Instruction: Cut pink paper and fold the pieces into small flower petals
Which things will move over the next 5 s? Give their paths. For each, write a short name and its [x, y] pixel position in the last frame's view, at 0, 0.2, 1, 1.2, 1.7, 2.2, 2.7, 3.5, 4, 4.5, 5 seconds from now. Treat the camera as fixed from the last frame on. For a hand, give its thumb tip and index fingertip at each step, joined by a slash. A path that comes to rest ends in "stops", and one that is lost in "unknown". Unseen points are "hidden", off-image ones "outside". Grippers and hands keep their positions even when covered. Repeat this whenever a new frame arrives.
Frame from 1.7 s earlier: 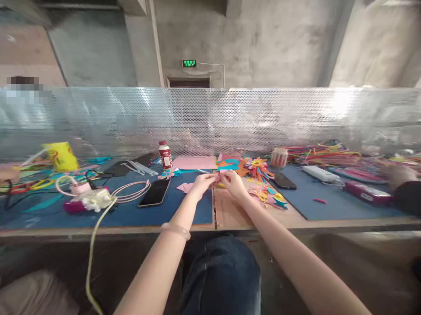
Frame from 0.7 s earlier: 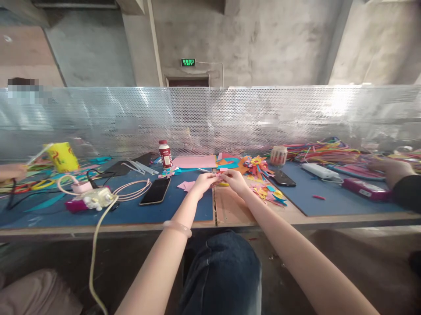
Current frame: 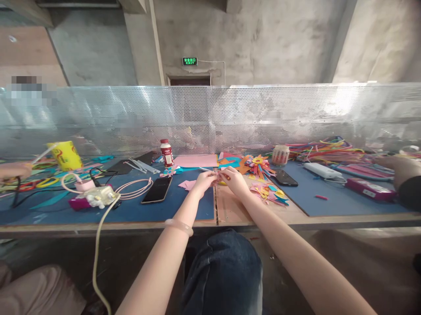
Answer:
right hand: [222, 175]/[217, 174] [221, 177]/[215, 172] [222, 175]/[219, 178] [221, 175]/[220, 178] [221, 176]/[222, 180] [224, 178]/[225, 182] [223, 174]/[220, 176] stops

